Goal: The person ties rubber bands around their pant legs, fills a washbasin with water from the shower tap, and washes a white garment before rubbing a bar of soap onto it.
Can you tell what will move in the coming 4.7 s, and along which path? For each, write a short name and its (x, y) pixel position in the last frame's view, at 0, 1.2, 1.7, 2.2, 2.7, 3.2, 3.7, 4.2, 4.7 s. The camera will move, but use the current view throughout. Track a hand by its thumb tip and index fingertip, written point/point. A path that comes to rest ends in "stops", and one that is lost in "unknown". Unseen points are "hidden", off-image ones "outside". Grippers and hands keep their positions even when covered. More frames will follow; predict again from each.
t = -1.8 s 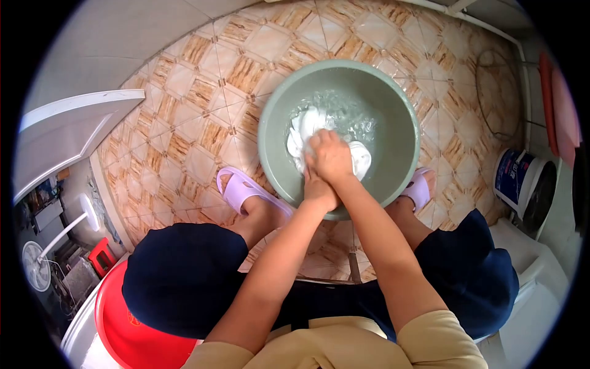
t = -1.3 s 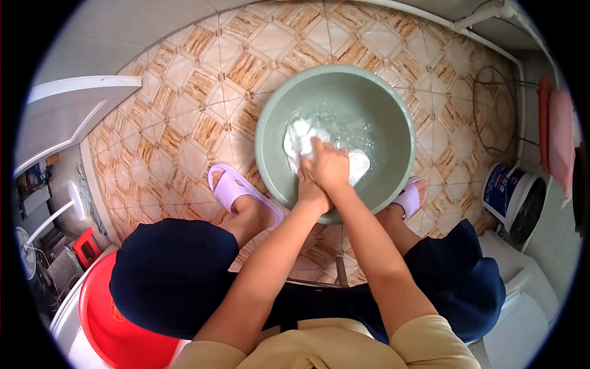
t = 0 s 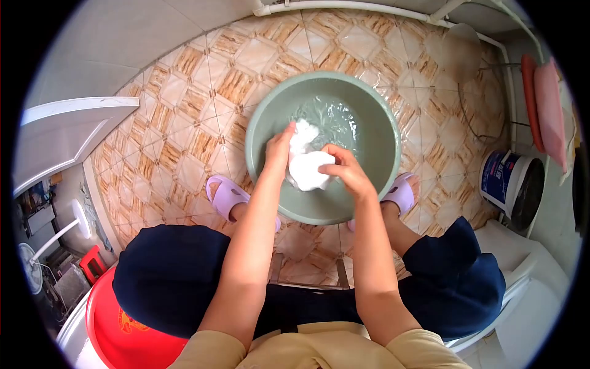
white garment: (309, 161) (324, 158) (330, 161) (322, 153) (331, 150) (326, 170) (309, 208) (329, 151) (319, 153)
left hand: (295, 131)/(292, 136) (266, 145)/(280, 142) (311, 173)/(304, 142) (321, 168)/(306, 136) (320, 169)/(317, 162) (319, 146)/(316, 134) (210, 202)/(235, 163) (289, 140)/(280, 127) (310, 148)/(301, 141)
right hand: (325, 164)/(323, 159) (381, 130)/(360, 129) (341, 145)/(346, 133) (328, 129)/(333, 128) (326, 180)/(335, 163) (356, 181)/(363, 167) (383, 191)/(382, 185) (392, 122)/(387, 116) (319, 139)/(325, 135)

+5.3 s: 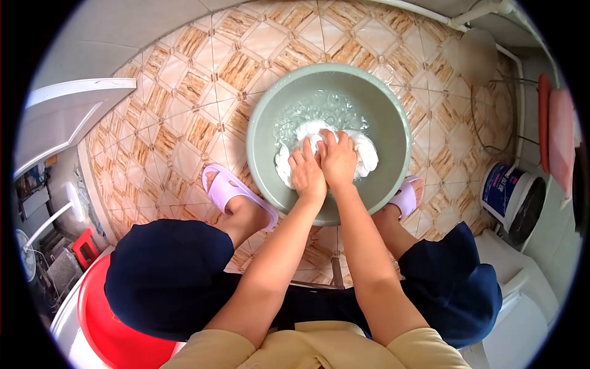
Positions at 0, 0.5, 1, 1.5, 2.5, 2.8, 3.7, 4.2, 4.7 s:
white garment: (324, 149) (327, 145) (330, 157) (320, 144) (321, 145) (326, 153) (322, 163) (321, 158) (326, 146)
left hand: (317, 152)/(306, 138) (312, 144)/(286, 130) (298, 157)/(288, 149) (337, 191)/(332, 160) (333, 188)/(328, 162) (330, 185)/(323, 158) (311, 150)/(297, 145) (311, 139)/(307, 138) (319, 182)/(313, 156)
right hand: (323, 141)/(328, 131) (350, 122)/(362, 109) (374, 132)/(376, 129) (336, 118)/(352, 116) (318, 119)/(321, 115) (299, 149)/(307, 136) (333, 147)/(345, 141) (327, 128)/(336, 128) (343, 131)/(360, 122)

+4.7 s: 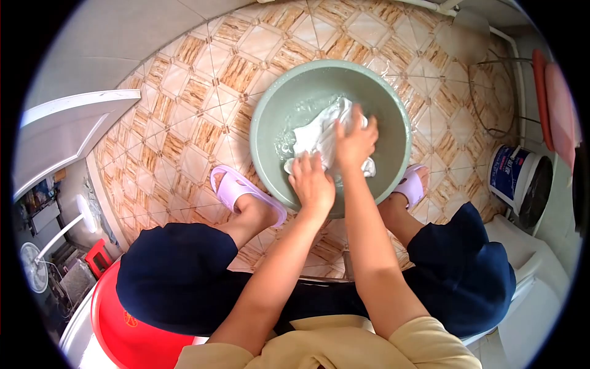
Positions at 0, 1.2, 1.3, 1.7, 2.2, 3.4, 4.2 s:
white garment: (327, 138) (342, 146) (339, 143) (330, 148) (327, 142) (323, 146) (336, 171)
left hand: (323, 174)/(315, 149) (340, 184)/(326, 159) (333, 174)/(319, 155) (310, 112)/(314, 120) (328, 152)/(315, 140) (340, 179)/(320, 150) (311, 163)/(314, 145)
right hand: (343, 123)/(358, 113) (306, 130)/(312, 130) (311, 117)/(318, 114) (363, 124)/(359, 127) (333, 147)/(349, 132) (339, 119)/(352, 113) (381, 183)/(390, 151)

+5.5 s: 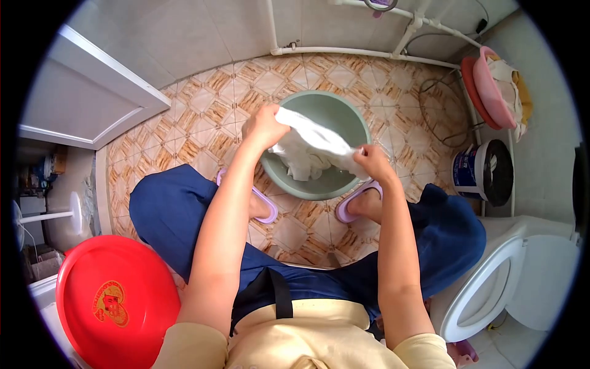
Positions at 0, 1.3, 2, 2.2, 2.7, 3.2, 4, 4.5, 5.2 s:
white garment: (312, 145) (341, 96) (321, 144) (353, 137) (311, 141) (320, 168) (288, 120) (271, 115) (285, 122)
green plastic washbasin: (314, 145) (314, 145) (314, 145) (314, 145) (314, 145) (314, 145) (314, 145) (322, 134) (380, 83)
left hand: (287, 128)/(283, 116) (305, 117)/(309, 108) (298, 133)/(306, 139) (305, 169)/(300, 179) (280, 129)/(292, 123) (316, 161)/(324, 153) (254, 115)/(261, 101) (240, 116)/(249, 103) (252, 120)/(263, 109)
right hand: (355, 154)/(358, 152) (376, 87)/(368, 65) (355, 132)/(346, 123) (358, 127)/(362, 117) (333, 133)/(329, 127) (323, 150)/(322, 155) (368, 160)/(377, 161) (361, 138)/(362, 135) (369, 100)/(376, 102)

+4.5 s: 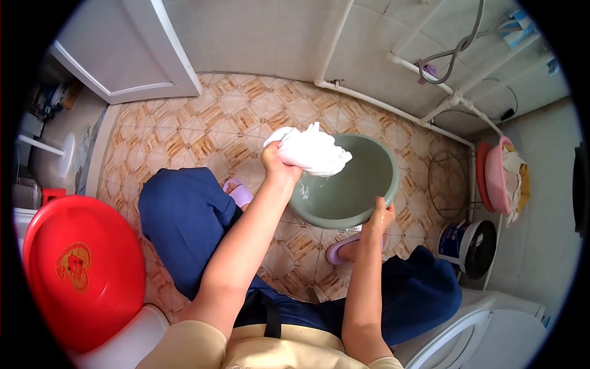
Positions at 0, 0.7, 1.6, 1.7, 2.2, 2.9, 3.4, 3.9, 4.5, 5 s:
white garment: (309, 150) (317, 160) (313, 193) (315, 195) (319, 202) (318, 200) (316, 202) (330, 179) (342, 184) (343, 187)
green plastic washbasin: (343, 181) (412, 154) (325, 180) stops
orange-yellow soap bar: outside outside outside outside outside outside (351, 40) (374, 206) (380, 195) (362, 196)
left hand: (279, 140)/(291, 130) (288, 148)/(300, 140) (309, 174)/(299, 180) (311, 176)/(296, 184) (315, 185)/(294, 193) (316, 184)/(296, 191) (313, 184)/(304, 189) (305, 151)/(323, 153) (312, 166)/(321, 173) (333, 200)/(330, 183)
right hand: (378, 197)/(379, 193) (397, 167)/(404, 170) (385, 151)/(401, 148) (387, 80)/(402, 72) outside outside (374, 32)/(328, 20) (371, 195)/(369, 192) (374, 187)/(372, 175) (360, 186)/(358, 180)

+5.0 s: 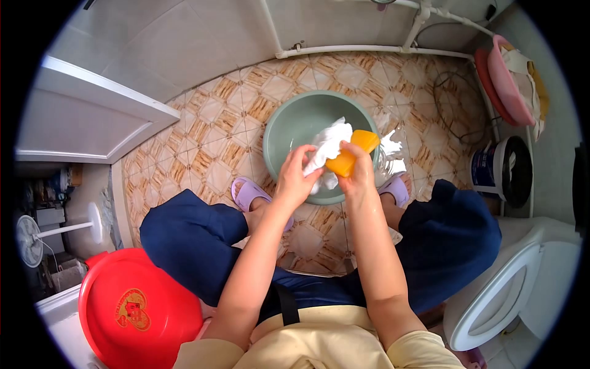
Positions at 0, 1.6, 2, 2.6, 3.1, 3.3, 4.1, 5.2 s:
white garment: (326, 152) (310, 153) (313, 160) (304, 171) (312, 173) (310, 173) (312, 170) (304, 180)
orange-yellow soap bar: (352, 153) (283, 176) (277, 181) (306, 158) (340, 145) (297, 155) (292, 156) (338, 160)
left hand: (320, 169)/(311, 153) (291, 144)/(310, 133) (290, 156)/(308, 146) (310, 158)/(320, 150) (306, 154)/(316, 146) (294, 156)/(312, 150) (299, 159)/(310, 149) (283, 153)/(309, 147)
right hand: (343, 144)/(342, 139) (287, 177)/(296, 147) (276, 185)/(284, 152) (298, 173)/(305, 146) (331, 154)/(338, 135) (293, 168)/(296, 143) (290, 168)/(293, 147) (325, 149)/(321, 142)

